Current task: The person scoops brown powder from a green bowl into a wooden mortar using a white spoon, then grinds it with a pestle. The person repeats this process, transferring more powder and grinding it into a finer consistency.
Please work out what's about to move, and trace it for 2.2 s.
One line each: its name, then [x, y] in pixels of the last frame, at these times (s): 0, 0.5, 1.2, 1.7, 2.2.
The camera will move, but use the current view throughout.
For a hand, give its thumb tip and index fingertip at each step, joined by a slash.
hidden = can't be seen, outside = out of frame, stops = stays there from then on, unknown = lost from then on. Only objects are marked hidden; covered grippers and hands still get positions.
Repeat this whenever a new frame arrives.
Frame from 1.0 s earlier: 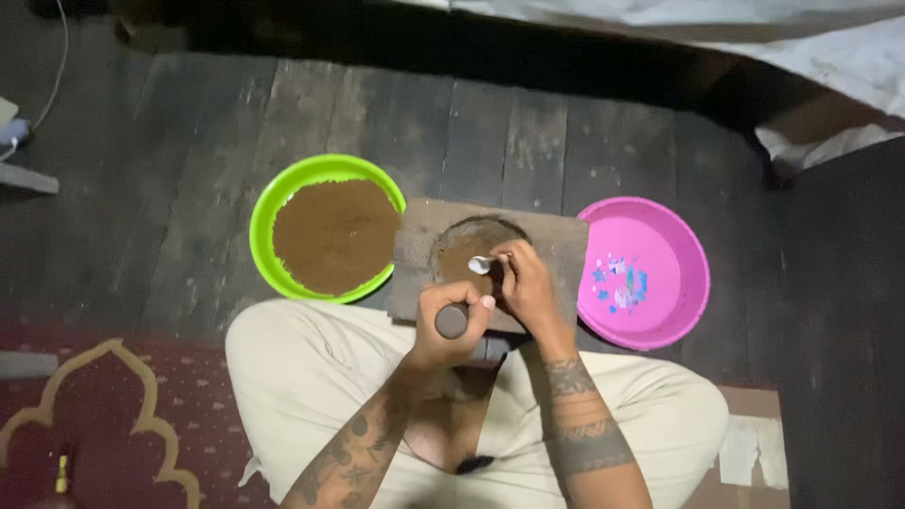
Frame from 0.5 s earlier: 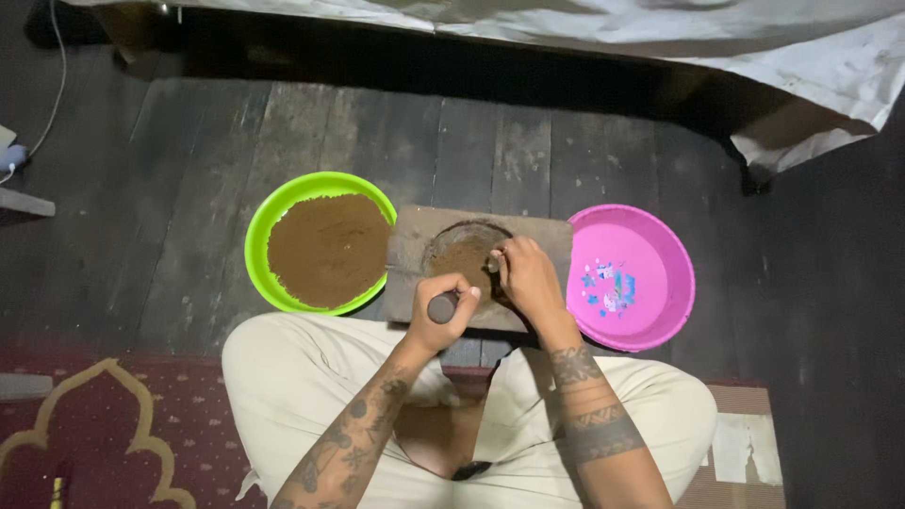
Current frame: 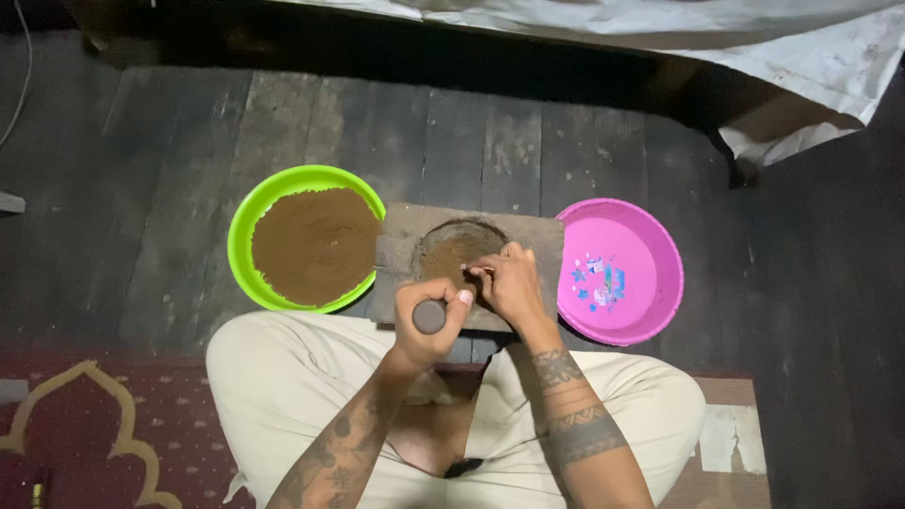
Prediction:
left hand: [467, 289]/[450, 322] [465, 291]/[451, 327] [475, 287]/[451, 319] [462, 287]/[447, 321] [445, 294]/[442, 322]
right hand: [477, 272]/[470, 270] [471, 270]/[472, 275] [493, 240]/[493, 252] [483, 263]/[483, 269] [492, 269]/[489, 267]

